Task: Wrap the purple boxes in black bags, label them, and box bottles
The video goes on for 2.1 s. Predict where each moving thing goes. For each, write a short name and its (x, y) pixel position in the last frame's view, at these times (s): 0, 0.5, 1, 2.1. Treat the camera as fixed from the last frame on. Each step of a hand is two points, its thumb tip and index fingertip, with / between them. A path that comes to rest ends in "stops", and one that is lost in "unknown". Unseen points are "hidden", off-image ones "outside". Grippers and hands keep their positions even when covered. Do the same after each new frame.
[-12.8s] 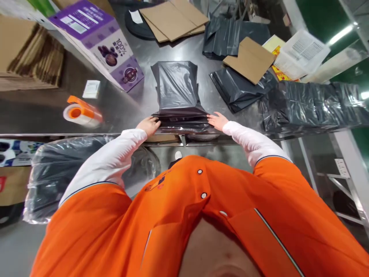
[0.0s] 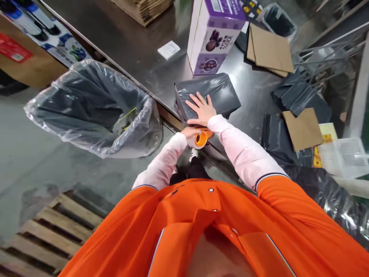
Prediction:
box wrapped in black plastic bag: (208, 98) (218, 107) (227, 115) (232, 116)
orange tape dispenser with clear tape: hidden hidden (186, 92) (239, 92)

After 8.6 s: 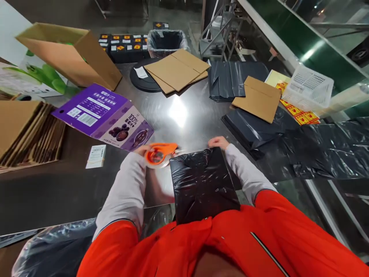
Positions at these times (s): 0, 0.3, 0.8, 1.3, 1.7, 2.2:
box wrapped in black plastic bag: (203, 183) (203, 183) (206, 176) (195, 186) stops
orange tape dispenser with clear tape: (158, 155) (160, 182) (164, 198) (225, 259) (238, 231) (244, 216)
left hand: (154, 151)/(164, 147) (153, 181)/(163, 172) (156, 206)/(161, 186) outside/(209, 253) (245, 247)/(223, 224) (258, 228)/(231, 221)
right hand: (205, 148)/(208, 147) (221, 170)/(217, 168) (214, 190)/(203, 180) (218, 212)/(192, 178) (198, 219)/(190, 181) (197, 216)/(188, 178)

